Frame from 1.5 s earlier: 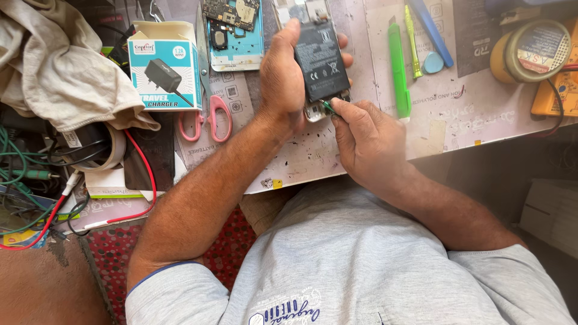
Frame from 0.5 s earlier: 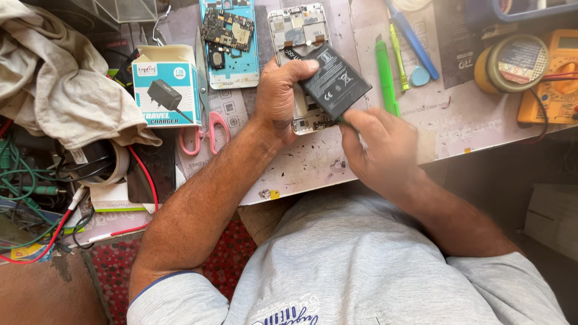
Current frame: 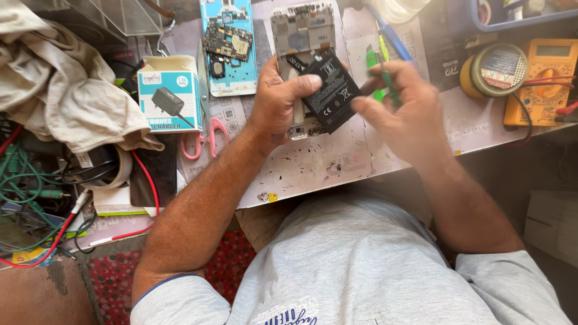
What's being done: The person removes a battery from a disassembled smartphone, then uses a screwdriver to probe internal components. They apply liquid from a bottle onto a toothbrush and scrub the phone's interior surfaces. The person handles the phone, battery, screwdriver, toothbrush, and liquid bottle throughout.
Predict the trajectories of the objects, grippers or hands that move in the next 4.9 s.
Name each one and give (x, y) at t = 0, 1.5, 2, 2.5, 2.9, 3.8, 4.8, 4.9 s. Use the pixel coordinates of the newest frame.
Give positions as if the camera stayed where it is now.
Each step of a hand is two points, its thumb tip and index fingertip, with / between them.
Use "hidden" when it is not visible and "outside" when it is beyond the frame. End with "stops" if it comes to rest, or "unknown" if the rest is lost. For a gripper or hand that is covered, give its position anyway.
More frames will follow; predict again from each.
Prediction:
disassembled smartphone body: (305, 68) hidden (177, 24) (205, 20) (229, 32) (298, 83) stops
black phone battery: (331, 91) (245, 91) hidden hidden hidden (224, 66) stops
green-handled screwdriver: (388, 83) (334, 59) (291, 25) (276, 36) (328, 39) (377, 64) (358, 141) (368, 116)
small black circuit board: (316, 132) hidden (225, 63) (248, 78) (265, 87) (312, 133) stops
right hand: (364, 102)/(377, 79) (301, 83)/(305, 69) (257, 42)/(264, 35) (246, 57)/(250, 49) (322, 50)/(308, 44) (374, 77)/(363, 71) (352, 143)/(358, 131) (366, 130)/(367, 119)

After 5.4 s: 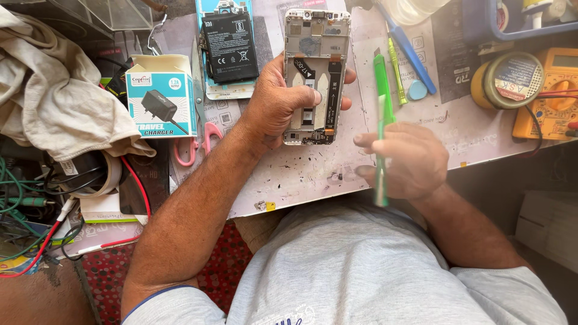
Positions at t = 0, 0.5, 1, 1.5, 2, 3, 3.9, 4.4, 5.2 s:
disassembled smartphone body: (315, 77) (315, 79) (307, 83) (308, 84) (304, 83) (304, 84) (306, 87) stops
green-handled screwdriver: (380, 158) (384, 152) (367, 169) (363, 163) (357, 163) (363, 157) (369, 153) (370, 160) (362, 174)
left hand: (309, 102)/(332, 54) (320, 97)/(328, 57) (317, 86)/(321, 53) (316, 84)/(318, 52) (312, 85)/(320, 57) (312, 86)/(319, 56) (311, 87)/(316, 54) (308, 85)/(321, 60) (307, 88)/(322, 60)
right hand: (354, 166)/(373, 138) (371, 146)/(376, 139) (359, 158)/(357, 157) (353, 153)/(353, 154) (343, 162)/(343, 158) (347, 152)/(346, 149) (352, 143)/(354, 140) (354, 148)/(357, 147) (346, 162)/(346, 161)

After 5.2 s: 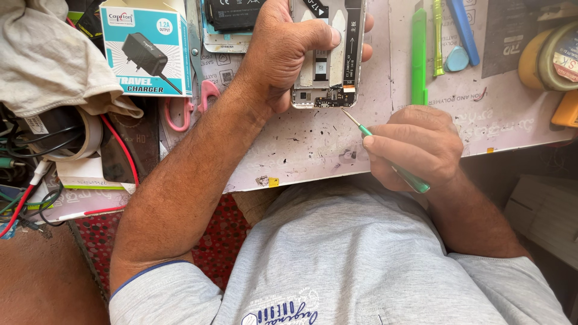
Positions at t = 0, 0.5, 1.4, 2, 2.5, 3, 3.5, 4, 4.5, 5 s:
green-handled screwdriver: (386, 152) (383, 149) (369, 149) (367, 146) (367, 147) (367, 147) (387, 146) (377, 150) (378, 148) (397, 116)
left hand: (329, 41)/(350, 3) (330, 41)/(347, 3) (326, 37)/outside (327, 33)/outside (326, 35)/outside (326, 37)/outside (330, 36)/outside (330, 37)/outside (330, 38)/outside (330, 37)/outside
right hand: (367, 137)/(369, 136) (367, 134)/(367, 133) (351, 152)/(350, 141) (348, 152)/(347, 140) (347, 154)/(347, 141) (350, 152)/(347, 142) (364, 144)/(364, 137) (354, 147)/(357, 141) (356, 146)/(358, 141) (355, 122)/(369, 114)

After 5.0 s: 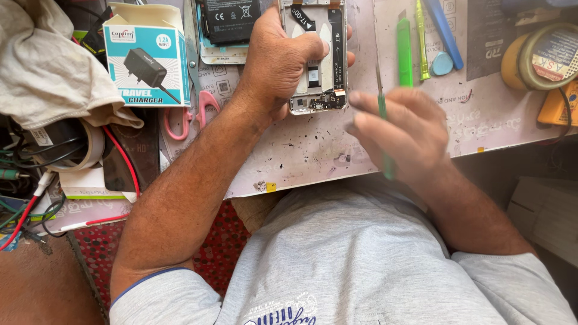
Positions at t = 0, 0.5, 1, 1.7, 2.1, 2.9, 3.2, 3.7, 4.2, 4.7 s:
disassembled smartphone body: (315, 49) (315, 52) (317, 54) (314, 53) (251, 27) outside (323, 49) (329, 59) (331, 61) (334, 62)
green-handled screwdriver: (384, 119) (359, 112) (353, 107) (377, 110) (336, 123) (416, 52) (436, 79) (446, 71) (389, 101) (391, 95)
small black circuit board: (327, 102) (322, 106) (322, 108) (314, 127) (307, 121) (254, 51) stops
left hand: (319, 49)/(327, 10) (320, 54)/(323, 19) (322, 56)/(323, 18) (311, 41)/(324, 35) (192, 4)/(190, 5) outside outside/(353, 1) (279, 5)/(353, 18) (297, 1)/(351, 19) (304, 9)/(353, 21)
right hand: (345, 127)/(358, 118) (326, 119)/(338, 113) (322, 120)/(338, 112) (338, 120)/(359, 116) (324, 127)/(324, 127) (363, 31)/(392, 26) (398, 67)/(423, 72) (406, 70)/(428, 62) (349, 117)/(374, 105) (354, 96)/(373, 93)

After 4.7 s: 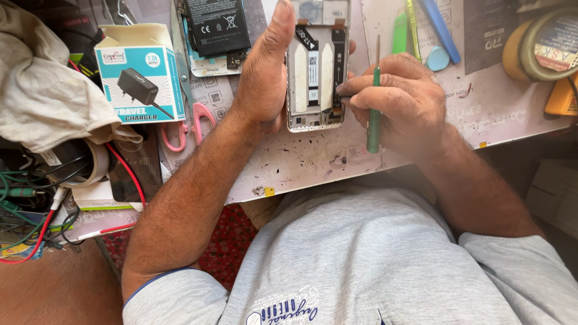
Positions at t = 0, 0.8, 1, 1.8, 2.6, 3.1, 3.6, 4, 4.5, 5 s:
disassembled smartphone body: (317, 65) (329, 66) (330, 66) (334, 70) (326, 67) (318, 64) (331, 34) (329, 26) (347, 1) outside
green-handled screwdriver: (376, 95) (404, 79) (404, 82) (416, 85) (418, 81) (400, 99) (397, 103) (403, 101) (439, 70) (445, 65)
left hand: (280, 17)/(336, 21) (312, 30)/(344, 41) (318, 45)/(343, 38) (325, 73)/(345, 41) (308, 76)/(343, 25) (292, 32)/(340, 19) (301, 29)/(329, 0) (311, 20)/(320, 21) (316, 21)/(308, 24) (316, 25)/(310, 24)
right hand: (341, 97)/(356, 95) (363, 82)/(386, 72) (366, 85)/(385, 80) (372, 80)/(395, 81) (367, 72)/(398, 75) (344, 101)/(376, 95) (353, 100)/(382, 99) (357, 100)/(388, 95) (390, 80)/(418, 59) (398, 77)/(427, 57)

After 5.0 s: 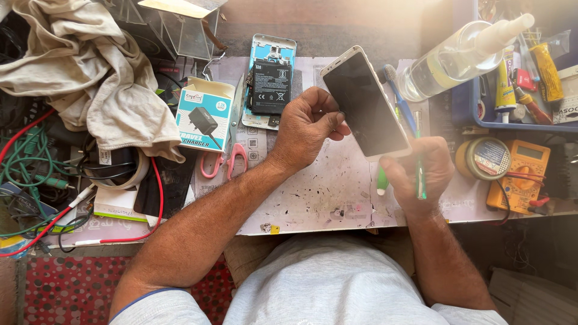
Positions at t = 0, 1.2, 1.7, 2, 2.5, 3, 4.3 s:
disassembled smartphone body: (367, 103) (337, 116) (338, 122) (338, 129) stops
green-handled screwdriver: (420, 155) (399, 176) (411, 168) (415, 170) (415, 173) (413, 171) (412, 185)
left hand: (341, 113)/(337, 111) (327, 110)/(343, 107) (328, 114)/(346, 105) (329, 116)/(347, 106) (331, 118)/(348, 103) (332, 120)/(349, 107) (333, 125)/(350, 111)
right hand: (389, 157)/(408, 148) (361, 163)/(385, 169) (380, 161)/(398, 163) (393, 160)/(404, 156) (400, 160)/(402, 151) (397, 165)/(400, 152) (399, 170)/(396, 161)

